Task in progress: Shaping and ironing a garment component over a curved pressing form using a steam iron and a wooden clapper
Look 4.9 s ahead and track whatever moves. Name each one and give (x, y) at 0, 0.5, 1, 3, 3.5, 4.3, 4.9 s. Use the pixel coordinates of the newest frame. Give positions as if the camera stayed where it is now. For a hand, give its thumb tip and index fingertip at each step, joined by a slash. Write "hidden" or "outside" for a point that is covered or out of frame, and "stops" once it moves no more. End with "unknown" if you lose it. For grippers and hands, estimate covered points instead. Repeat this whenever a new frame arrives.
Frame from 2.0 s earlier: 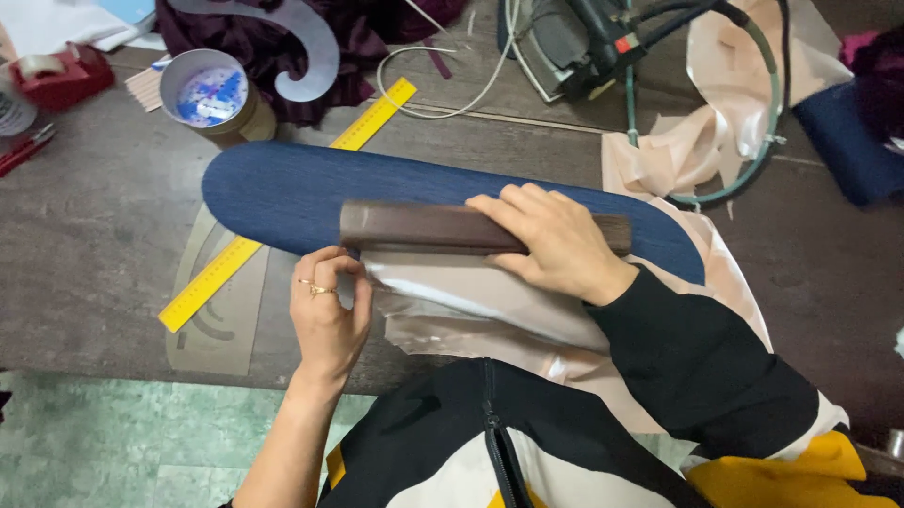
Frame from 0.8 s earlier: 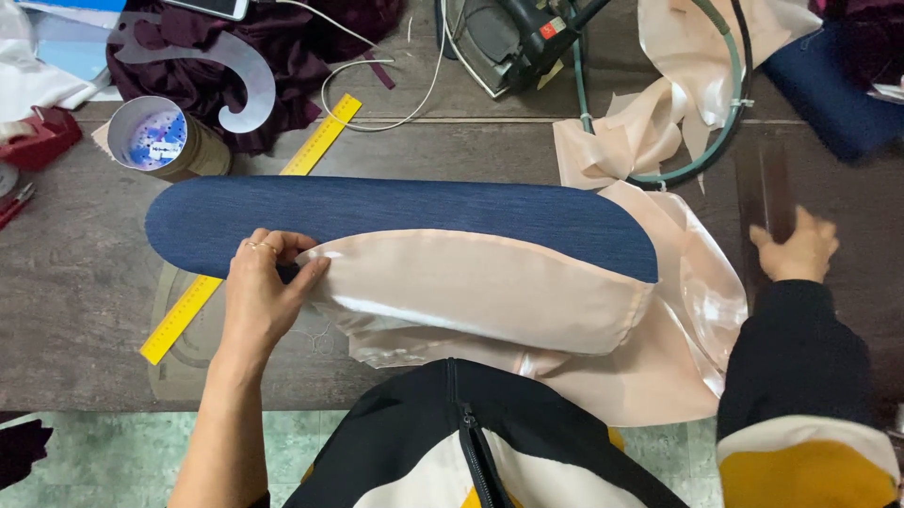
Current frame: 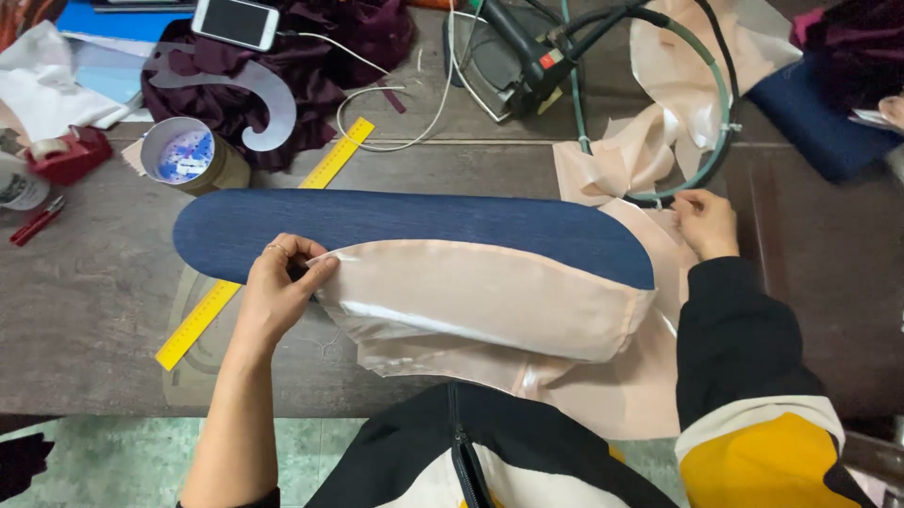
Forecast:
peach satin garment piece: (537, 317) (541, 301) (558, 287) (549, 261) (558, 271) (579, 280) (665, 158)
crumpled peach fabric scrap: (617, 162) (611, 161) (708, 105) (663, 128) stops
left hand: (335, 263)/(323, 262) (344, 258)/(331, 256) (343, 239)/(336, 246) unknown
right hand: (672, 201)/(673, 193) (624, 167)/(621, 150) (787, 53)/(776, 42) (639, 224)/(644, 224) (637, 233)/(638, 231) (615, 376)/(606, 379) outside

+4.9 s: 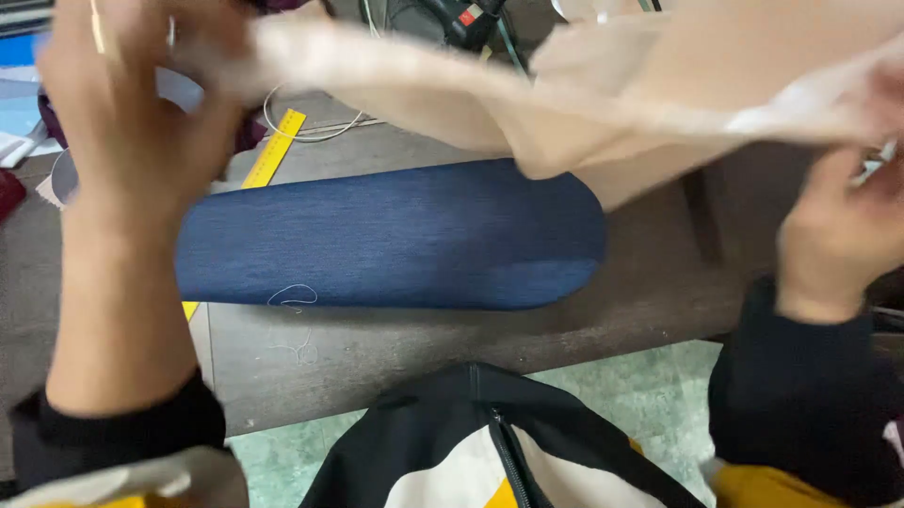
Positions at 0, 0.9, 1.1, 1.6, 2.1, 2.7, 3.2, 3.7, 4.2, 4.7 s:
peach satin garment piece: (579, 99) (540, 235) (541, 228) (515, 213) (490, 205) (527, 228) (518, 228) (525, 231) (503, 220) (487, 210)
steam iron: (455, 21) (455, 21) (455, 21) (455, 21) (428, 21) (687, 141) (664, 241) (747, 234) (539, 258) (505, 262)
left hand: (227, 72)/(239, 101) (375, 279)/(383, 287) (375, 286)/(386, 284) (397, 271)/(347, 264) (408, 275)/(379, 294) (398, 277)/(382, 299) (396, 280)/(382, 302) (395, 283)/(379, 305) (382, 287)/(362, 292) (376, 292)/(355, 298)
right hand: (831, 150)/(822, 123) (620, 265)/(611, 247) (565, 261)/(560, 211) (503, 6)/outside outside (692, 99)/(734, 122) (653, 231)/(688, 233) (735, 208)/(755, 220) (525, 269)/(576, 257) (477, 290)/(524, 260)

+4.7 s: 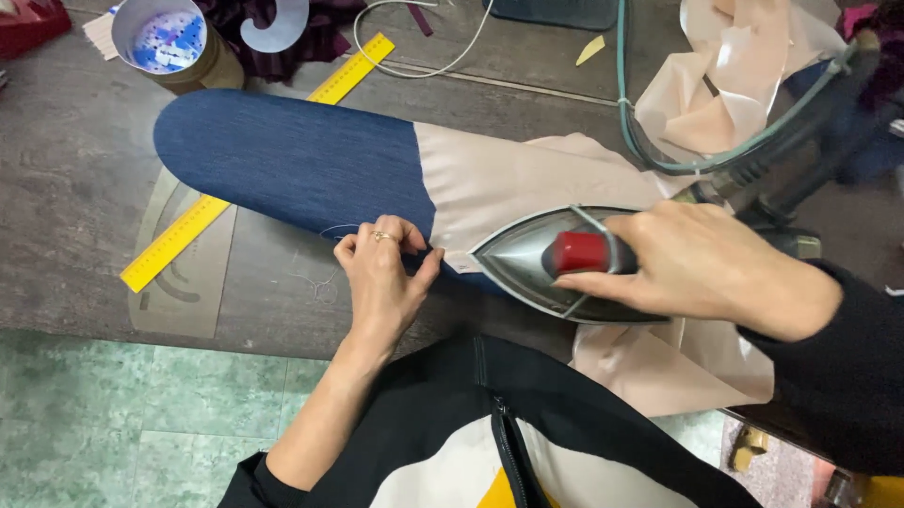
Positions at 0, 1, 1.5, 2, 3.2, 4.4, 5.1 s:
dark wooden clapper: hidden hidden hidden hidden (811, 231) (674, 215) (781, 249)
peach satin garment piece: (586, 205) (603, 240) (570, 188) (588, 201) (637, 262) (605, 243) (641, 246)
steam iron: (576, 262) (807, 256) (584, 0) (574, 36) stops
left hand: (438, 251)/(417, 251) (442, 253)/(423, 250) (445, 248)/(429, 247) (447, 246)/(431, 244) (446, 252)/(428, 249) (437, 243)/(440, 239) (463, 247)/(442, 238)
right hand: (566, 285)/(618, 269) (814, 188)/(859, 244) outside (710, 1)/(707, 6) (809, 209)/(825, 216) (665, 241)/(684, 175) (768, 238)/(795, 216)

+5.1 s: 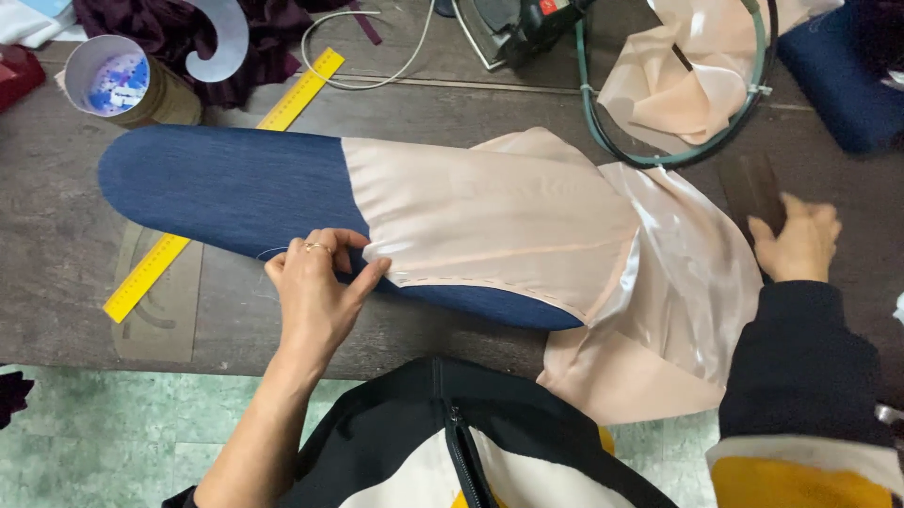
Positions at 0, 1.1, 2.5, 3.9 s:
peach satin garment piece: (572, 247) (545, 235) (549, 226) (548, 223)
left hand: (386, 262)/(365, 255) (460, 267)/(474, 249) (550, 295)/(570, 268) (545, 298)/(571, 268)
right hand: (747, 222)/(775, 196) (579, 225)/(572, 218) (589, 247)/(598, 242) (589, 239)/(595, 239)

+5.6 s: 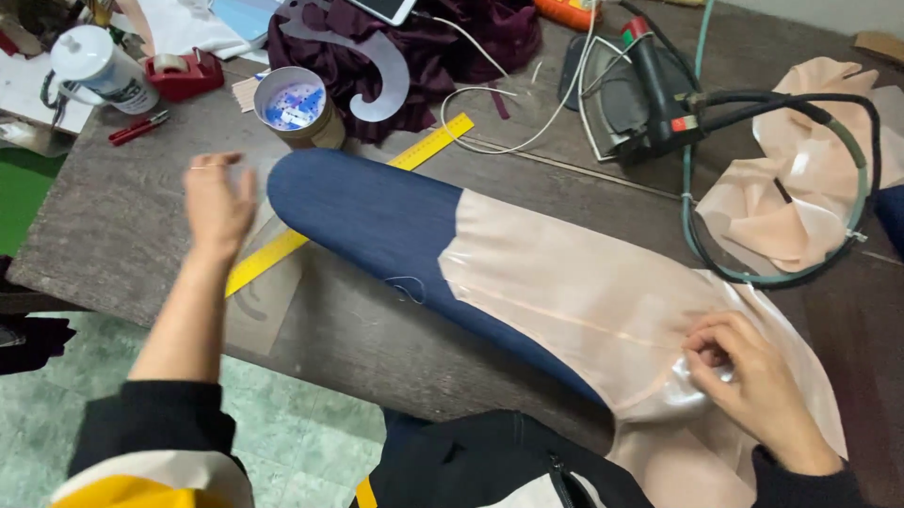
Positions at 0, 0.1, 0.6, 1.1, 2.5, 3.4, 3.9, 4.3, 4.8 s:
peach satin garment piece: (650, 332) (641, 324) (663, 333) (677, 339) (700, 350) (692, 342) (682, 335) (683, 336) (700, 336)
red thread snips: (138, 127) (138, 127) (156, 119) (148, 186) (870, 413) (781, 380) (769, 368) (770, 366) (753, 351)
left hand: (249, 169)/(243, 156) (192, 168)/(186, 160) (151, 152)/(153, 134) (153, 215)/(138, 202) (680, 349)/(692, 338) (695, 347)/(687, 337) (692, 348)/(684, 338) (691, 347)/(683, 336) (600, 352)/(612, 348)

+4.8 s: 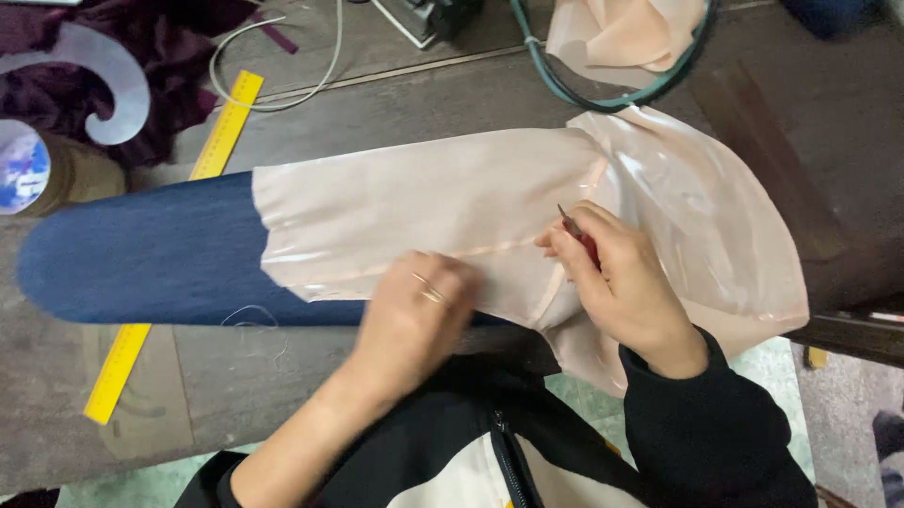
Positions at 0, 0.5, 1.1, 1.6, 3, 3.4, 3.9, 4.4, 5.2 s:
peach satin garment piece: (551, 226) (543, 237) (540, 233) (534, 236) (532, 232) (532, 227) (535, 231) (536, 237) (557, 233)
red thread snips: (579, 236) (569, 231) (567, 231) (564, 232) (563, 231) (563, 229) (568, 227) (568, 233) (481, 267)
white basting thread: hidden hidden hidden hidden hidden (356, 254) (175, 290) (121, 283) outside
left hand: (469, 292)/(477, 283) (434, 257)/(432, 249) (440, 258)/(432, 253) (418, 262)/(412, 252) (429, 255)/(422, 253) (366, 266)/(355, 266) (55, 304)/(46, 302) outside (480, 304)/(485, 269)
right hand: (554, 228)/(546, 251) (543, 230)/(539, 243) (543, 228)/(538, 242) (541, 226)/(534, 242) (540, 227)/(536, 243) (540, 227)/(536, 242) (545, 226)/(542, 244) (542, 232)/(539, 246) (474, 198)/(408, 209)

